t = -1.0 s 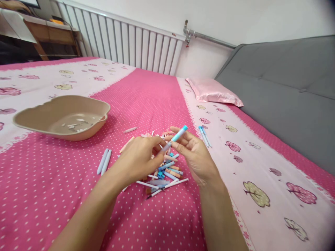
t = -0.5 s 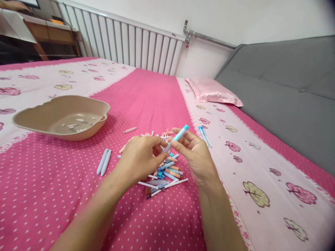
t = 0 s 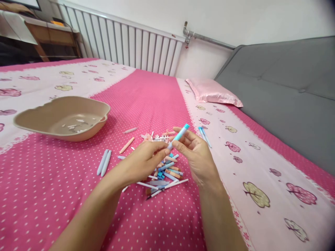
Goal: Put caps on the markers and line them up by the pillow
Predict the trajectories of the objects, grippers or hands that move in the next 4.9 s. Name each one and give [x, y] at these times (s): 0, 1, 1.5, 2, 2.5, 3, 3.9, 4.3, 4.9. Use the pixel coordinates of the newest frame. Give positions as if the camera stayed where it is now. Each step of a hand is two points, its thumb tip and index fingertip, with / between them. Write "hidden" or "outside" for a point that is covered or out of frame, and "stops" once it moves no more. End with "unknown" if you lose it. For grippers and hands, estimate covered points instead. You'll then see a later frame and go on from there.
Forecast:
blue and lavender marker: [174, 142] [172, 147] [164, 141] [162, 139] [161, 140] [160, 145] [160, 145] [161, 144] [163, 145]
small bright blue cap: [172, 155] [172, 155] [172, 155] [171, 155] [172, 145] [186, 130] [185, 131] [183, 133] [182, 132]
left hand: [172, 150]/[171, 161] [177, 158]/[170, 162] [170, 150]/[165, 151] [166, 147]/[163, 148] [165, 147]/[161, 149] [157, 150]/[157, 150] [159, 148]/[157, 149] [157, 148]/[155, 147] [159, 150]/[157, 149]
right hand: [172, 141]/[175, 129] [170, 147]/[167, 135] [180, 136]/[181, 128] [174, 156]/[170, 157] [173, 146]/[173, 145] [187, 134]/[187, 130] [187, 133]/[186, 130] [187, 135]/[183, 131] [183, 134]/[182, 131]

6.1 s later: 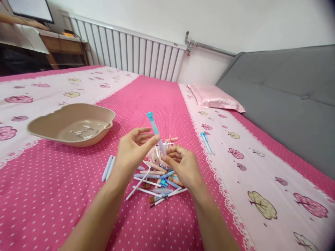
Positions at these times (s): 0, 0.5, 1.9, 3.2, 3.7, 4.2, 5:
blue and lavender marker: [158, 137] [151, 145] [150, 144] [204, 134] [211, 141] stops
small bright blue cap: [150, 115] [141, 125] [139, 124] [201, 119] [208, 132] stops
left hand: [161, 137]/[153, 130] [139, 123]/[144, 125] [149, 130]/[147, 129] [122, 117]/[123, 120] [125, 120]/[124, 122] [125, 120]/[124, 122] [122, 119]/[123, 122]
right hand: [163, 157]/[163, 155] [157, 164]/[158, 162] [157, 160]/[157, 156] [206, 144]/[207, 143] [215, 149]/[216, 150] stops

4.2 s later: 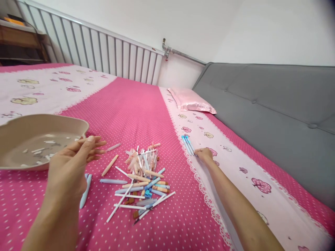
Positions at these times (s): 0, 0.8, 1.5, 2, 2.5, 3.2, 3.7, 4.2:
left hand: [100, 138]/[100, 139] [97, 137]/[98, 139] outside unknown
right hand: [194, 151]/[196, 152] [196, 151]/[195, 153] outside/[239, 238] outside/[246, 248] outside/[250, 249] outside/[247, 249] outside/[242, 242] outside/[244, 244]

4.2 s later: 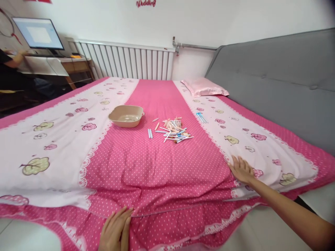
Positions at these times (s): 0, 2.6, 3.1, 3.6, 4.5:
right hand: [229, 162]/[233, 157] [231, 162]/[234, 155] [206, 136]/[211, 130] [188, 122]/[190, 122] [184, 119]/[178, 119]

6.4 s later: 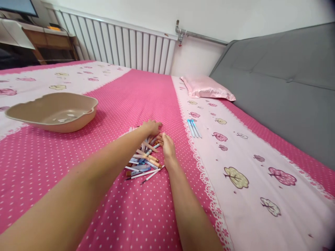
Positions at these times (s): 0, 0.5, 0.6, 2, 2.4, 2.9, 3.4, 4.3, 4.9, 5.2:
pile of pastel pen parts: [143, 156] [137, 157] [136, 158] [130, 159] stops
thin white pen refill: hidden hidden hidden [127, 136] [126, 136] [129, 132] [151, 141] [166, 136] [164, 136] [157, 136]
pale blue pen barrel: hidden hidden hidden hidden hidden hidden hidden [112, 156] [121, 143] [126, 146]
left hand: [161, 132]/[162, 126] [145, 136]/[148, 135] [139, 141]/[144, 133] [121, 142]/[122, 138] [126, 146]/[130, 142] [122, 139]/[124, 138] [126, 144]/[129, 142] [123, 143]/[119, 142] [125, 144]/[128, 139] [130, 149]/[134, 144]
right hand: [164, 133]/[158, 137] [162, 134]/[157, 138] [159, 135]/[156, 138] [155, 146]/[152, 140] [153, 146]/[151, 141] [149, 141]/[153, 125] [153, 141]/[148, 136] [161, 133]/[156, 130] [159, 132]/[168, 124] [152, 133]/[167, 122]

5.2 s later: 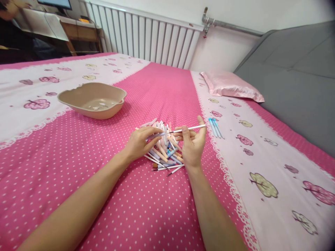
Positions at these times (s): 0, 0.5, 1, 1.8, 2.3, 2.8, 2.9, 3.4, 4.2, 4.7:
thin white pen refill: [187, 129] [184, 130] [178, 130] [158, 134] [158, 134] [158, 133] [158, 132] [158, 133] [159, 137] [161, 137]
blue pen top sleeve: hidden hidden hidden hidden [171, 152] [170, 150] [170, 147] [181, 129] stops
right hand: [186, 125]/[199, 115] [180, 127]/[192, 115] [173, 129]/[176, 118] [173, 132]/[169, 120] [177, 149]/[172, 147] [173, 152]/[167, 149] [172, 149]/[166, 146] [177, 132]/[176, 128] [182, 129]/[187, 122] [180, 128]/[185, 121]

